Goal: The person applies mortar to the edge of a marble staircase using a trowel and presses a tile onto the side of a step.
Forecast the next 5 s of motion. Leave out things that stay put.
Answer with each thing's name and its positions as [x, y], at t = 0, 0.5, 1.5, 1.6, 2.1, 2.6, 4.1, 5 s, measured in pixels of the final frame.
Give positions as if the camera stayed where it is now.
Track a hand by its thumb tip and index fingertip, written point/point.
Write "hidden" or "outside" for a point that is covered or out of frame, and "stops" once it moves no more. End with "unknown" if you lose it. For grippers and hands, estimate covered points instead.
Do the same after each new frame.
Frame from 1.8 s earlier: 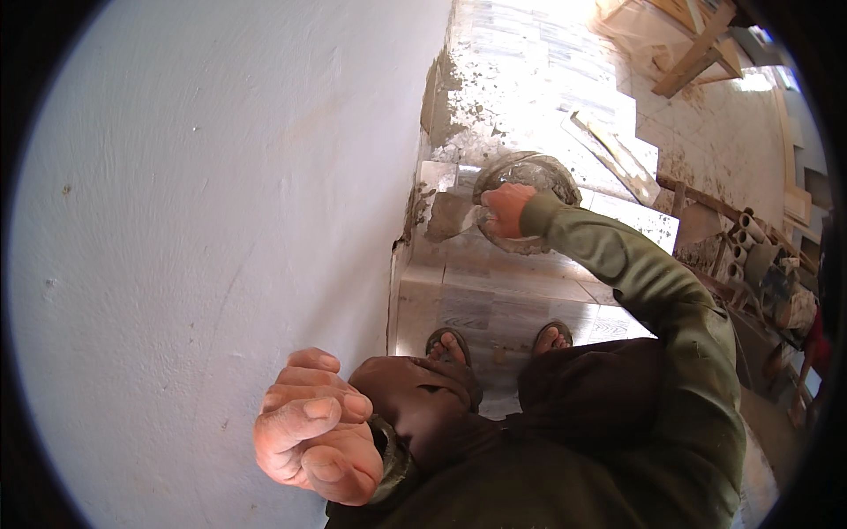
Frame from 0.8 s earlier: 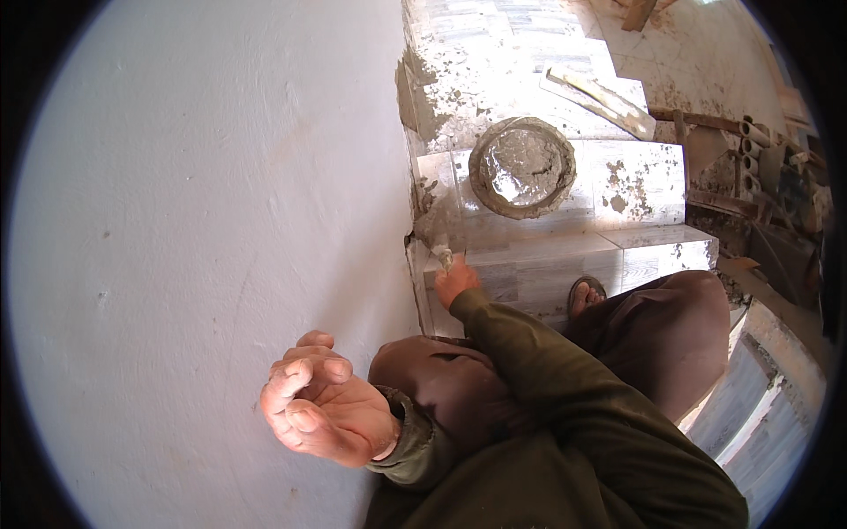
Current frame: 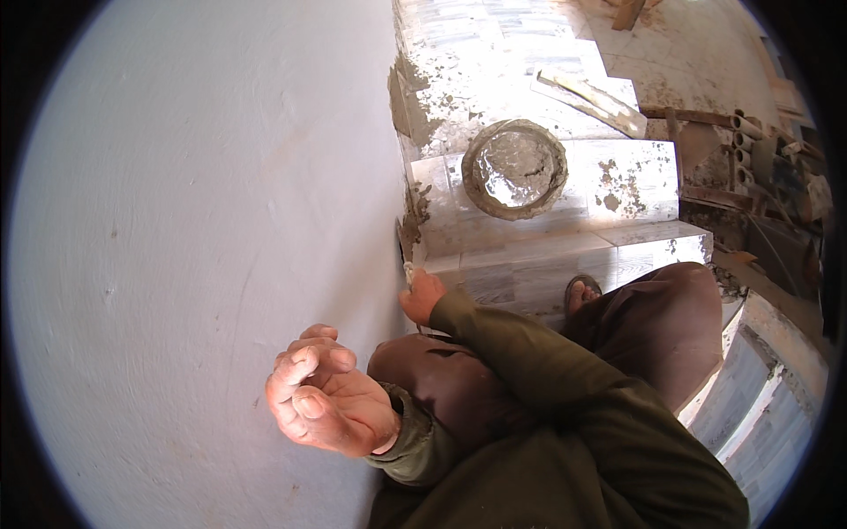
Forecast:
small pointed metal trowel: [406, 254] [421, 233] [431, 243] [426, 237] [424, 261] [434, 240] [421, 256] [536, 158]
left hand: [294, 403]/[297, 348] [294, 408]/[297, 353] [298, 402]/[304, 341] [299, 405]/[304, 344] [303, 407]/[310, 349] [300, 412]/[312, 349] [305, 413]/[313, 354] [329, 394]/[349, 334]
right hand: [408, 292]/[418, 281] [439, 250]/[444, 250] [446, 273]/[449, 258] [445, 263]/[444, 252] [441, 300]/[440, 275] [452, 273]/[453, 257] [430, 272]/[444, 272] [547, 171]/[562, 171]

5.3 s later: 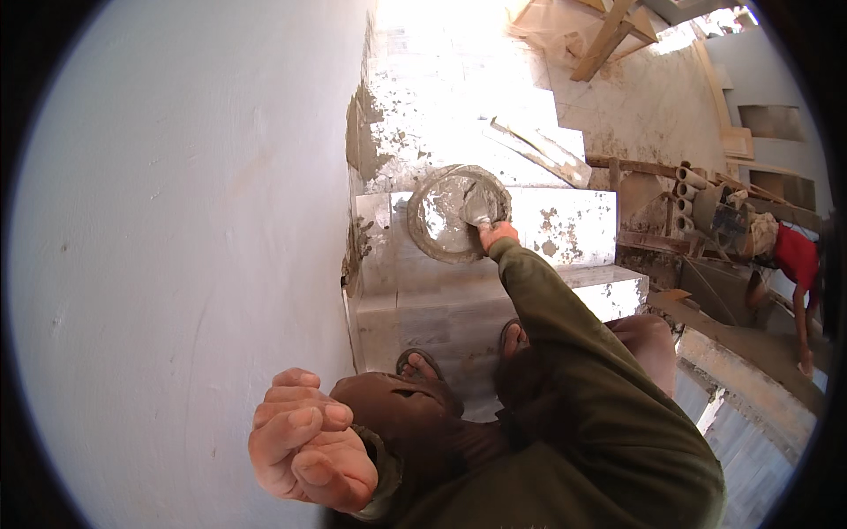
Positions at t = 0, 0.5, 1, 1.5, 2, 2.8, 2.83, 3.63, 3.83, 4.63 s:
small pointed metal trowel: [476, 210] [473, 214] [459, 235] [382, 281] [361, 294] [376, 276] [374, 274] [357, 295] [378, 278] [353, 293]
left hand: [305, 467]/[305, 410] [299, 458]/[302, 399] [267, 481]/[286, 422] [248, 472]/[264, 412] [247, 475]/[262, 418] [257, 478]/[273, 418] [257, 479]/[273, 420] [253, 476]/[262, 421] [245, 472]/[249, 418] [243, 445]/[251, 393]
right hand: [481, 225]/[494, 231] [482, 229]/[477, 243] [464, 255]/[459, 267] [397, 313]/[403, 313] [370, 332]/[375, 320] [389, 302]/[394, 301] [388, 300]/[393, 299] [370, 329]/[373, 328] [387, 308]/[389, 308] [357, 313]/[364, 318]

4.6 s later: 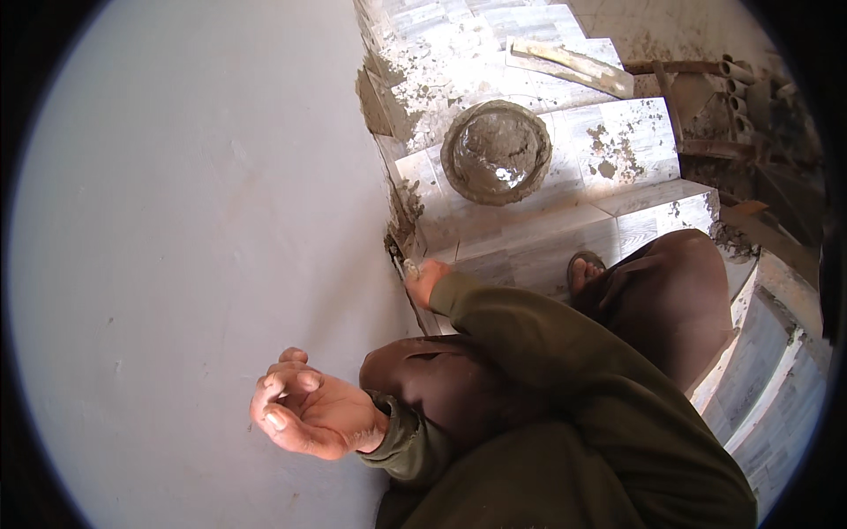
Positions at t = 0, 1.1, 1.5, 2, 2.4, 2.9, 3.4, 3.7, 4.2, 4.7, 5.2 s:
small pointed metal trowel: [402, 258] [427, 214] [431, 207] [417, 185] [405, 214] [402, 218] [431, 190] [417, 175] [426, 187] [417, 189] [405, 179]
left hand: [265, 420]/[267, 379] [270, 418]/[271, 377] [275, 437]/[274, 396] [280, 444]/[283, 403] [279, 437]/[282, 397] [279, 439]/[284, 398] [280, 436]/[283, 400] [279, 440]/[283, 400] [279, 446]/[292, 410] [276, 441]/[292, 410] [283, 447]/[293, 410]
right hand: [409, 276]/[419, 279] [444, 240]/[455, 240] [440, 228]/[450, 227] [425, 202]/[428, 203] [411, 227]/[414, 228] [416, 243]/[422, 237] [438, 209]/[448, 208] [427, 194]/[436, 195] [433, 208]/[440, 206] [429, 209]/[433, 208] [417, 205]/[421, 195]

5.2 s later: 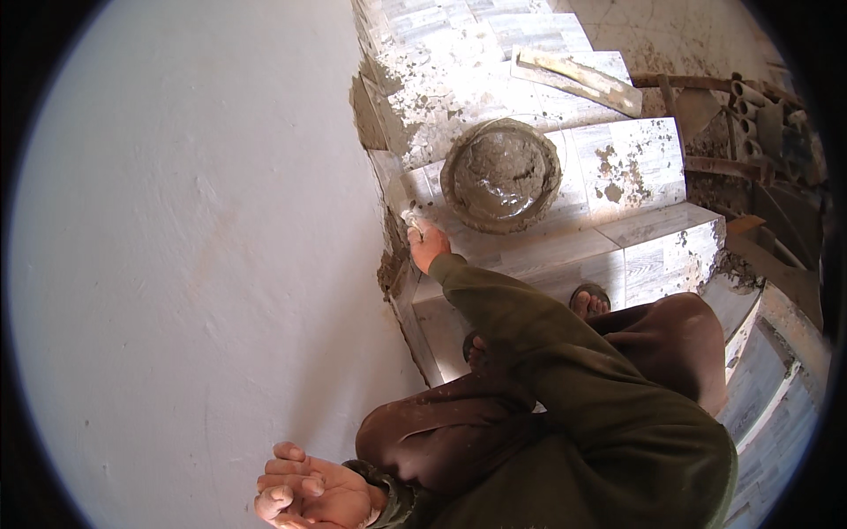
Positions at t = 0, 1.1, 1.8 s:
small pointed metal trowel: [400, 201] [405, 204] [406, 223]
right hand: [412, 230]/[416, 219] [421, 233]/[426, 220] [420, 239]/[429, 236]

